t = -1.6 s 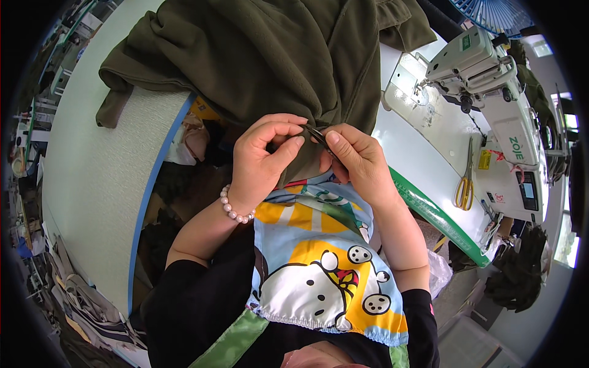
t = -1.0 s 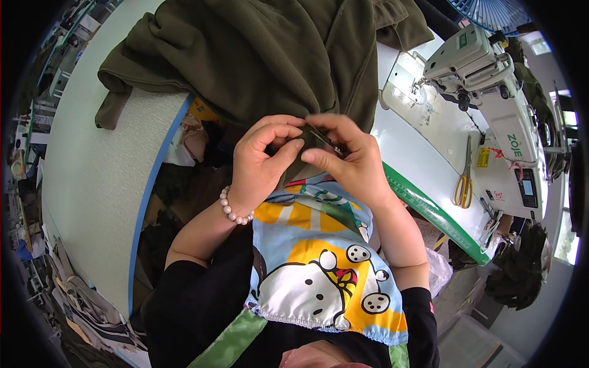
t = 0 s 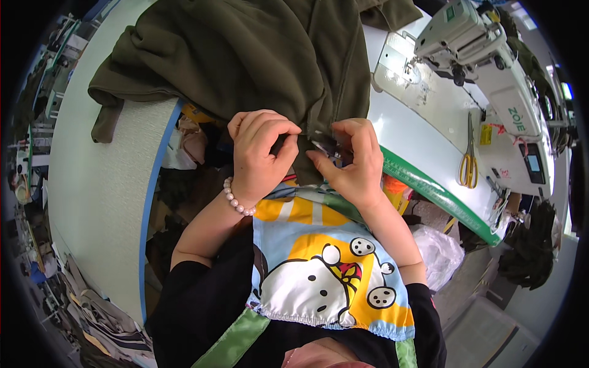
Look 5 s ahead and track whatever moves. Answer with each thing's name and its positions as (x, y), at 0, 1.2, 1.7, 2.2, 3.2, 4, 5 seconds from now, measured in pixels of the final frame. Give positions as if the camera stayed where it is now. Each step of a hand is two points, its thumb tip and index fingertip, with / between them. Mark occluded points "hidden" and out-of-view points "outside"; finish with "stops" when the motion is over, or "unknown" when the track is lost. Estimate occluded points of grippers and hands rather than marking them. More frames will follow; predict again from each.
olive green sweatshirt: (258, 57) (266, 56) (268, 53) (270, 52) (274, 50) (274, 51) (261, 45)
small black thread snips: (329, 150) (344, 146) (366, 137) (338, 138) (341, 136) (339, 139) (330, 128)
left hand: (291, 136)/(293, 129) (318, 137)/(317, 131) (323, 121)/(322, 116) unknown
right hand: (331, 146)/(335, 128) (331, 138)/(333, 133) (349, 136)/(345, 125) (346, 139)/(332, 131) (354, 134)/(334, 130) (349, 133)/(333, 133) (322, 127)/(329, 118)

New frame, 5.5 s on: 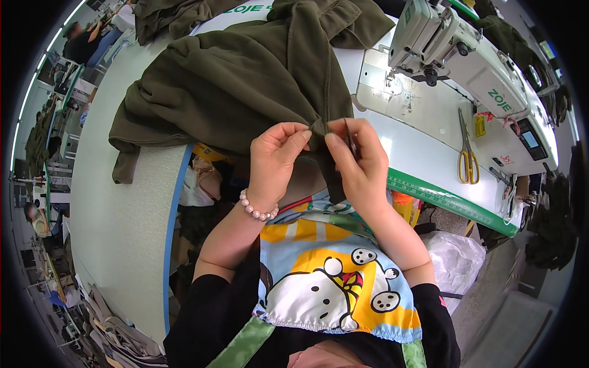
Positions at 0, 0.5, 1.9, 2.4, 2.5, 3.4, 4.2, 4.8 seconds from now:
small black thread snips: (352, 141) (326, 148) (357, 127) (362, 148) (354, 151) (371, 134) (326, 138) (339, 141)
right hand: (333, 139)/(330, 133) (333, 151)/(324, 148) (340, 136)/(338, 121) (342, 158)/(344, 128) (342, 160)/(346, 127) (354, 137)/(350, 134) (316, 137)/(318, 126) (322, 144)/(323, 134)

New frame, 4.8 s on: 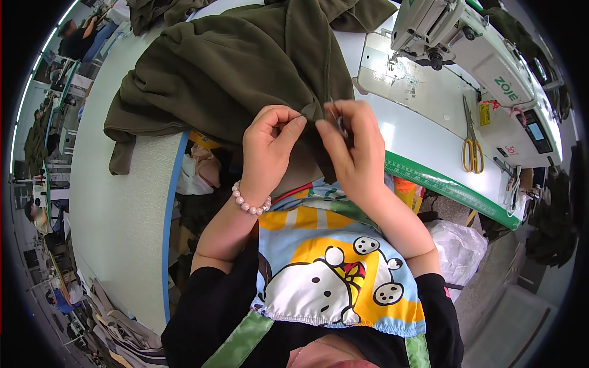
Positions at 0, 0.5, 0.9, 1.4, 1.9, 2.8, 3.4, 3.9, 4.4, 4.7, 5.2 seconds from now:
small black thread snips: (341, 124) (320, 131) (321, 132) (322, 133) (322, 130) (338, 138) (336, 135) (339, 126) (330, 142) (332, 138) (331, 136)
left hand: (301, 122)/(299, 120) (304, 123)/(303, 122) (304, 125)/(304, 123) (305, 124)/(305, 124) (308, 128)/(305, 125) (311, 130)/(310, 126) (311, 133)/(308, 130) (314, 133)/(312, 134) (312, 131)/(314, 129) stops
right hand: (322, 128)/(324, 118) (332, 131)/(315, 133) (333, 131)/(315, 135) (336, 130)/(315, 135) (330, 133)/(318, 133) (327, 135)/(327, 136) (329, 134)/(333, 122) (326, 133)/(330, 131) (340, 148)/(328, 143) (341, 140)/(327, 136) (337, 138)/(327, 136)

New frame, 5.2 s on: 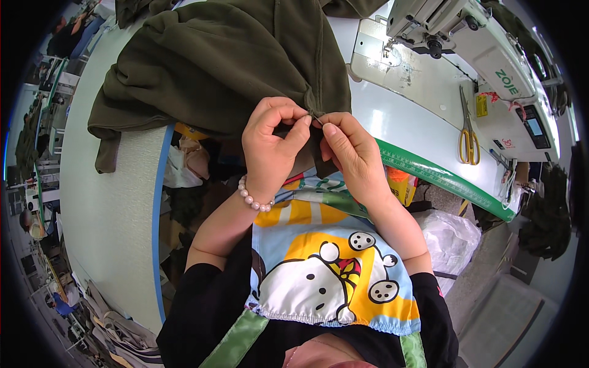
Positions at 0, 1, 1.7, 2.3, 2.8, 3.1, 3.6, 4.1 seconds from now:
small black thread snips: (322, 125) (318, 123) (327, 126) (326, 110) (331, 115) (340, 107) (325, 123) (323, 123)
right hand: (329, 127)/(317, 124) (325, 124)/(315, 134) (318, 126)/(322, 118) (314, 119)/(316, 118) (321, 116)/(322, 116) (330, 110)/(327, 112) (336, 123)/(317, 132) (335, 120)/(315, 131)

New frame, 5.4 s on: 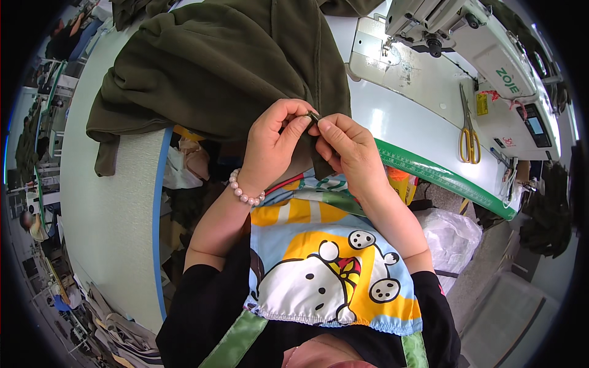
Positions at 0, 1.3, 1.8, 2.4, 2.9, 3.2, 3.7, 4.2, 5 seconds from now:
small black thread snips: (317, 120) (336, 119) (341, 114) (323, 128) (323, 127) (323, 126) (334, 121) (338, 119) (345, 107)
left hand: (304, 120)/(309, 116) (301, 126)/(301, 125) (309, 123)/(302, 121) (306, 123)/(305, 117) (306, 122)/(305, 117) (306, 123)/(306, 118) (305, 123)/(302, 120) (305, 123)/(301, 119) (309, 115)/(308, 111)
right hand: (325, 120)/(313, 133) (323, 119)/(323, 117) (324, 117)/(322, 118) (333, 130)/(316, 133) unknown

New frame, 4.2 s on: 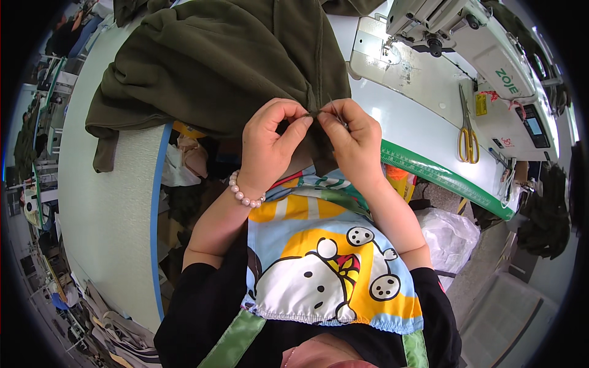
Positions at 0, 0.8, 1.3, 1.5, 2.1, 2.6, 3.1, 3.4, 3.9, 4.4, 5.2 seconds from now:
olive green sweatshirt: (232, 60) (234, 60) (235, 59) (236, 60) (235, 61) (234, 62) (234, 60) (231, 59) (226, 59) (222, 62) (219, 63)
small black thread snips: (339, 117) (345, 106) (347, 132) (326, 132) (327, 133) (326, 134) (327, 135) (336, 125) (342, 102) (326, 118) (333, 120)
left hand: (305, 121)/(302, 117) (310, 113)/(309, 109) (305, 105)/(307, 103) (306, 107)/(311, 107) unknown
right hand: (325, 116)/(326, 113) (328, 110)/(325, 110) (353, 122)/(332, 128) (335, 126)/(314, 130) (335, 126)/(314, 128) (338, 124)/(314, 127) (338, 126)/(315, 126) (320, 129)/(326, 112) (320, 113)/(322, 104) (310, 127)/(316, 116) (314, 129)/(322, 119)

